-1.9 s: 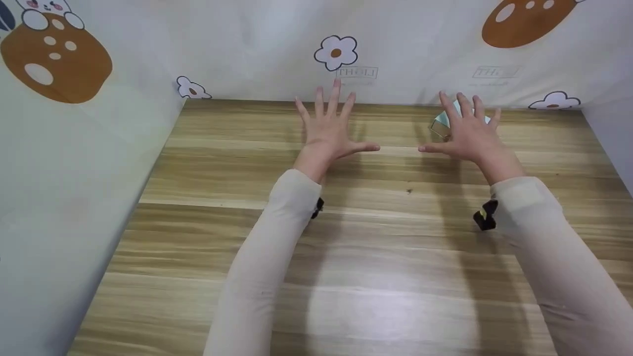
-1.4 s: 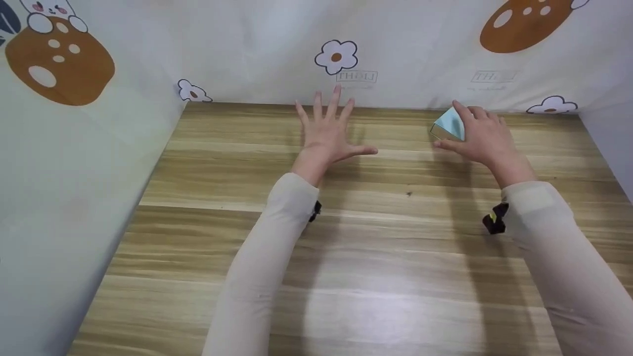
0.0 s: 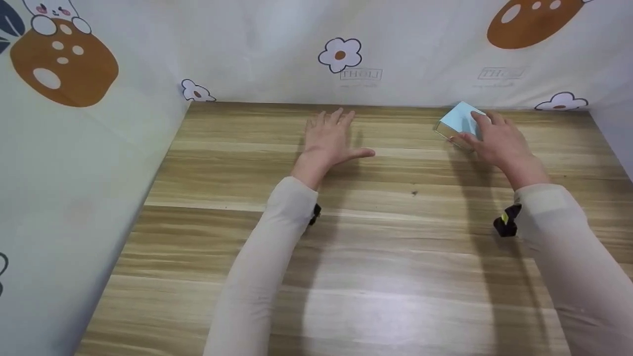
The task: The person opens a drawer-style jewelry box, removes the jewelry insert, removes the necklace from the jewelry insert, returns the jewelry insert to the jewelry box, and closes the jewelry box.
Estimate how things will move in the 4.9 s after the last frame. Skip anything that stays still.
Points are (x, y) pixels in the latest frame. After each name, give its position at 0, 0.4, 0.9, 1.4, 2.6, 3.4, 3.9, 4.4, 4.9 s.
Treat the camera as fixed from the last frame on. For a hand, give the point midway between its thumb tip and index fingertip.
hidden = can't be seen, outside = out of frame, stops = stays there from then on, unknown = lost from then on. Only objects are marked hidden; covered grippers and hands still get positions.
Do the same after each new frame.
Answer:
light blue drawer-style jewelry box: (462, 122) (462, 123) (458, 127) (447, 140) (422, 154) (410, 160) stops
left hand: (360, 135) (360, 135) (363, 136) (366, 131) (386, 156) (386, 165) (381, 167) (380, 166) (379, 163)
right hand: (462, 124) (467, 129) (462, 135) (444, 146) (418, 161) (405, 167) stops

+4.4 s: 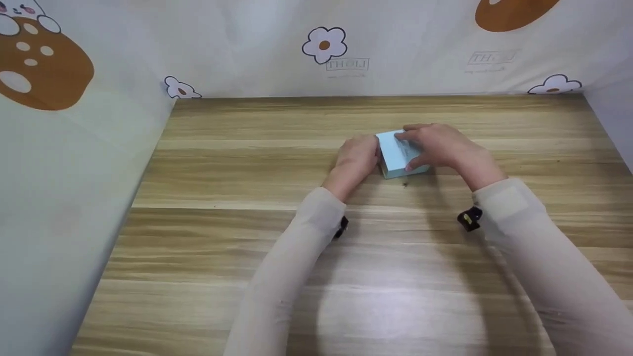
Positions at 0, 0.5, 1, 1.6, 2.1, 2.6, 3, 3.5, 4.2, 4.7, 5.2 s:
light blue drawer-style jewelry box: (402, 153) (401, 154) (401, 154) (399, 153) (397, 154) (396, 154) (395, 154) (394, 154) (391, 155) stops
black square jewelry insert: hidden hidden hidden (379, 156) (375, 157) (374, 156) (375, 156) (374, 156) (370, 158) (368, 159) (365, 160)
silver necklace: hidden hidden hidden hidden (380, 161) (378, 161) (380, 159) (378, 159) (372, 161) (368, 163) (363, 164)
left hand: (371, 159) (369, 155) (370, 159) (364, 158) (356, 160) (353, 159) (351, 160) (348, 160) (341, 161) (335, 163) (332, 162)

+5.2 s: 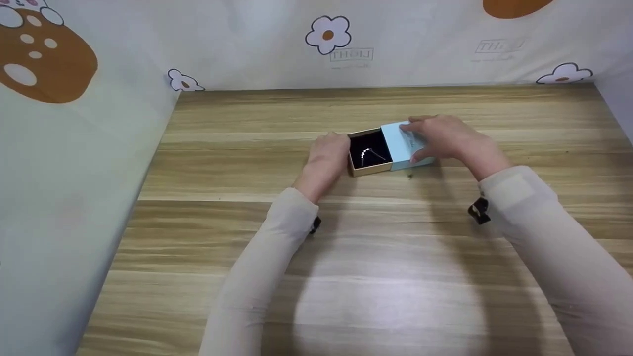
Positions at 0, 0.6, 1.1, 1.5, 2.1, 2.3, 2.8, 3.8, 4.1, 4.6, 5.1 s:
silver necklace: (368, 152) (366, 152) (374, 152) (374, 152) (374, 152) (374, 152) (374, 152) (374, 152) (376, 153) (379, 155) (382, 157)
left hand: (336, 154) (332, 157) (331, 157) (332, 158) (346, 143) (360, 144) (369, 150) (365, 154) (367, 151) (372, 148) (370, 144)

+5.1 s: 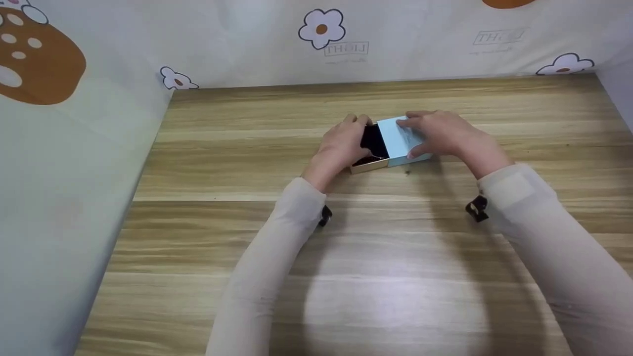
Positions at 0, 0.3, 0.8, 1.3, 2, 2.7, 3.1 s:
silver necklace: (374, 155) (373, 153) (370, 150) (370, 148) (369, 147) (365, 146) (364, 146)

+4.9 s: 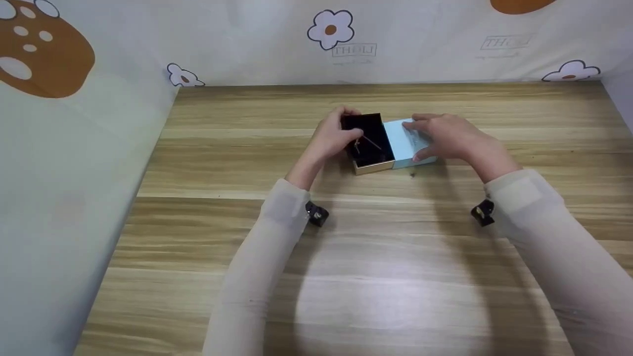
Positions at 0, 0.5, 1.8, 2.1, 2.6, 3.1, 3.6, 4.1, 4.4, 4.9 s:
black square jewelry insert: (367, 137) (366, 134) (357, 112) (357, 108) (358, 107) (359, 105) (362, 101) (363, 97) (362, 94) (364, 90)
silver necklace: (361, 142) (360, 140) (357, 122) (357, 120) (360, 118) (364, 116) (372, 112) (374, 105) (375, 102) (376, 98)
left hand: (356, 126) (354, 124) (341, 113) (342, 107) (347, 108) (348, 106) (352, 107) (351, 104) (351, 99) (351, 93)

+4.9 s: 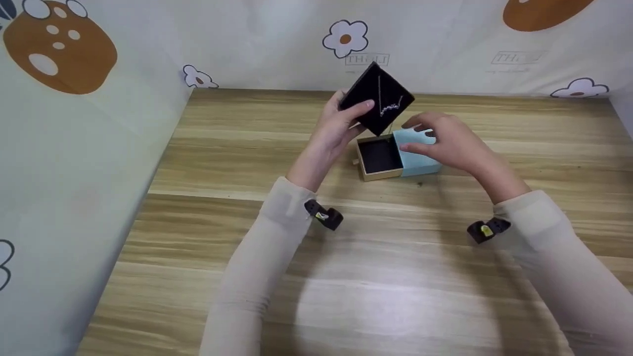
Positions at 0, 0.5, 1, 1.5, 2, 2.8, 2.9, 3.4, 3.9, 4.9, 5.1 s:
black square jewelry insert: (377, 99) (383, 98) (387, 101) (387, 108) (387, 112) (385, 109) stops
silver necklace: (389, 107) (393, 103) (393, 103) (386, 106) (385, 109) (385, 112) (383, 111) (381, 108) (376, 110) stops
left hand: (364, 101) (370, 102) (364, 100) (382, 111) (380, 114) (378, 119) (378, 118) (374, 114) (367, 109) (368, 114) (369, 115)
right hand: (399, 140) (390, 121) (398, 115) (393, 121) (393, 124) (394, 122) (394, 121) (395, 121) (392, 121) (397, 118) (398, 117)

